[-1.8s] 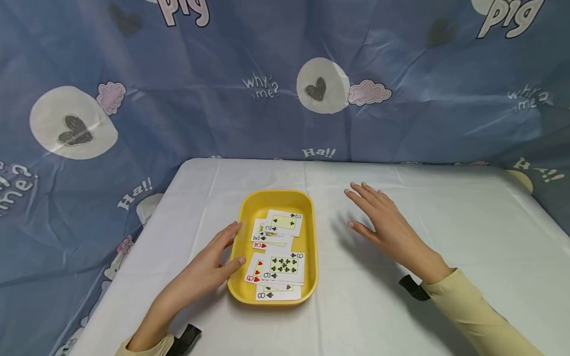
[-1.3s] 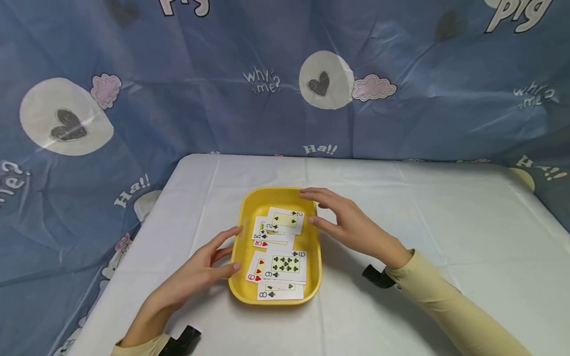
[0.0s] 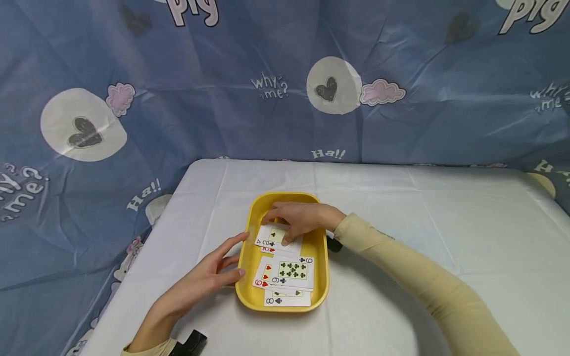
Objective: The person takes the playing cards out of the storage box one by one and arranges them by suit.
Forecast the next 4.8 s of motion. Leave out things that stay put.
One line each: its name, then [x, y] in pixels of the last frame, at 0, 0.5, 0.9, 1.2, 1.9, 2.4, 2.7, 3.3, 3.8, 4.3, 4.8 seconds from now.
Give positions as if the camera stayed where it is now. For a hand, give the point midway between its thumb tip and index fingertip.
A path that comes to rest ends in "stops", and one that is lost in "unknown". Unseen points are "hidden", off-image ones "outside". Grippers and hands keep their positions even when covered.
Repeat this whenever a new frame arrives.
two of clubs playing card: [280, 237] [281, 233] [273, 219] [289, 184] [352, 202] [351, 218] stops
right hand: [266, 235] [266, 223] [265, 204] [292, 173] [351, 187] [351, 207] [350, 208] [299, 206] [269, 225] [270, 236] [264, 222]

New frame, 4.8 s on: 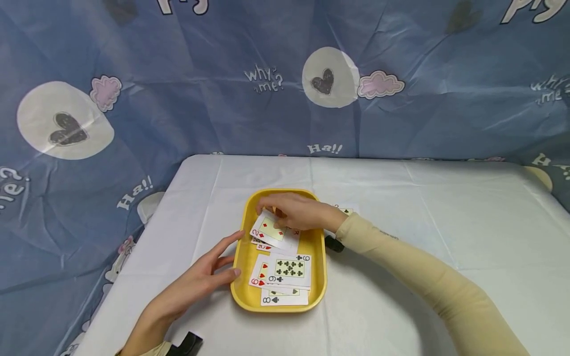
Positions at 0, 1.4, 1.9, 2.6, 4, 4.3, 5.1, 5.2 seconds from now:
two of diamonds playing card: [275, 230] [333, 181] [369, 200] [384, 220] stops
king of spades playing card: [261, 242] [261, 242] [261, 242] [261, 242] [261, 242] [273, 235] [268, 233] [268, 228]
right hand: [260, 220] [337, 169] [370, 190] [383, 210] [269, 222] [263, 225] [261, 232] [260, 223]

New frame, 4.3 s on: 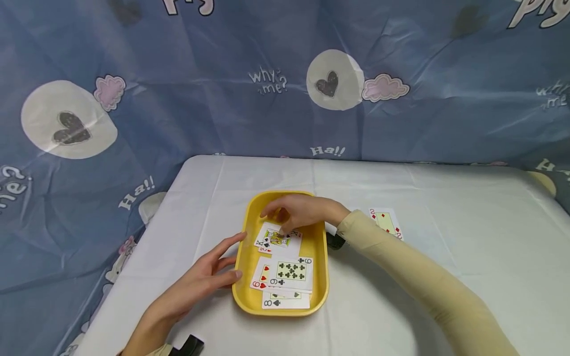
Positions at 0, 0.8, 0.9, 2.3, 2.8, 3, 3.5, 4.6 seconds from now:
king of spades playing card: [279, 238] [273, 236] [272, 231] [293, 178] [340, 173] [362, 178] [402, 202] [423, 223]
right hand: [265, 227] [263, 234] [262, 225] [297, 171] [348, 165] [369, 169] [404, 190] [410, 196]

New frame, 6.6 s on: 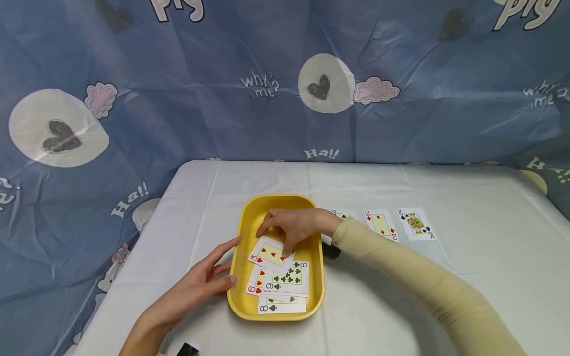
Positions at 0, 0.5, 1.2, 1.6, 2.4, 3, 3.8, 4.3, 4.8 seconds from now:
three of hearts playing card: [272, 254] [263, 244] [261, 206] [274, 182] [339, 176] [401, 193] [448, 215] [452, 220] [450, 222]
right hand: [264, 248] [258, 236] [263, 194] [282, 176] [344, 171] [401, 181] [445, 204] [447, 211] [418, 198]

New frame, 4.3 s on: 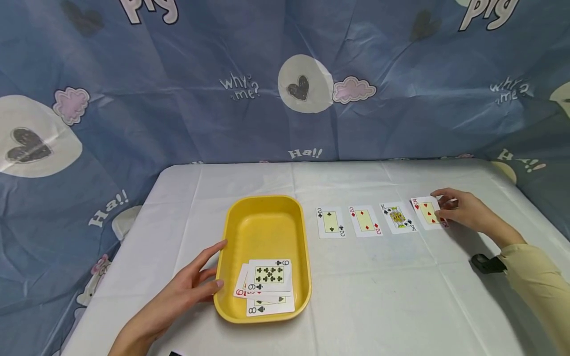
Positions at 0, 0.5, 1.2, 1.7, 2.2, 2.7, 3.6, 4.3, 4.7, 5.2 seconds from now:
nine of clubs playing card: [269, 275] [269, 275] [269, 275] [269, 275] [263, 279] [252, 280] [253, 207] [297, 193] [327, 220] [340, 259]
right hand: [426, 204] [398, 193] [301, 227] [258, 266] [253, 269] [246, 273] [258, 197] [304, 184] [331, 211] [340, 247]

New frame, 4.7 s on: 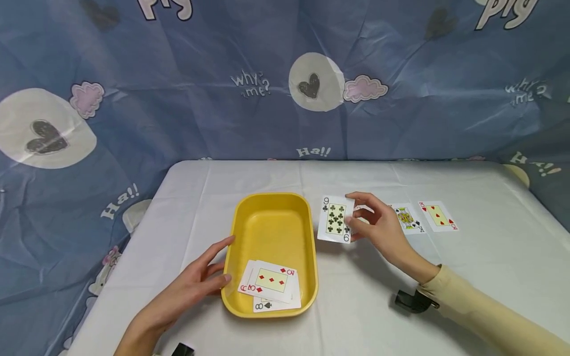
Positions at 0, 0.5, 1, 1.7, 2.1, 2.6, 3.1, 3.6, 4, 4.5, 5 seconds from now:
nine of clubs playing card: [336, 219] [348, 259] [348, 265] [346, 276] stops
three of diamonds playing card: [272, 280] [272, 280] [272, 280] [272, 280] [272, 280] [270, 281] [267, 282] [259, 263] [257, 229] [271, 197] [310, 194]
right hand: [340, 210] [347, 246] [348, 253] [318, 235] [278, 256] [255, 271] [254, 274] [250, 252] [252, 214] [277, 187] [316, 183]

